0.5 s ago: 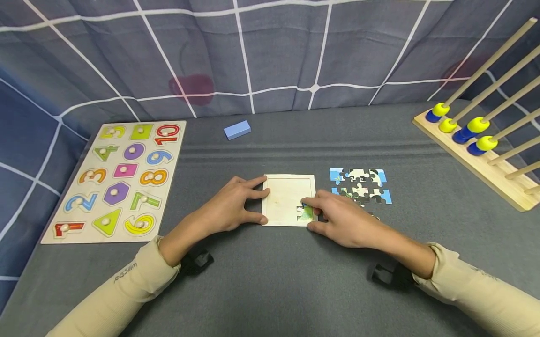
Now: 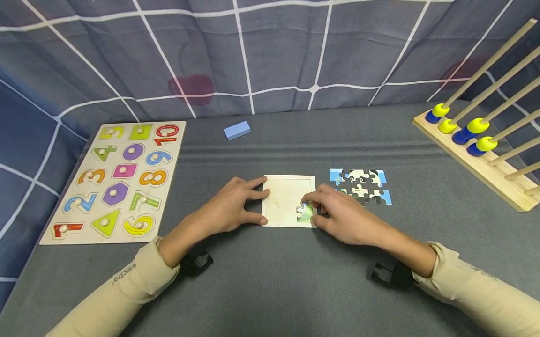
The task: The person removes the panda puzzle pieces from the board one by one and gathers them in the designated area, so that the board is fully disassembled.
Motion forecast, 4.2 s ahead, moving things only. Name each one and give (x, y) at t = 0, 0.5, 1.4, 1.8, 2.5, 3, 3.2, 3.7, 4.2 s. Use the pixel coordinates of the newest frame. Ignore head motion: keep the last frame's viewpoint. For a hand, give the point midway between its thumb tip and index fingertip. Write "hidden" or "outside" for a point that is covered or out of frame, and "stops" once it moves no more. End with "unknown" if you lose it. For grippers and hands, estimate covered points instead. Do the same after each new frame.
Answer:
green panda corner puzzle piece: (305, 213) (305, 214) (311, 215) (341, 215) (387, 222) stops
right hand: (307, 212) (306, 213) (311, 210) (337, 207) (387, 215) (391, 215) (392, 214) (389, 217) (387, 222)

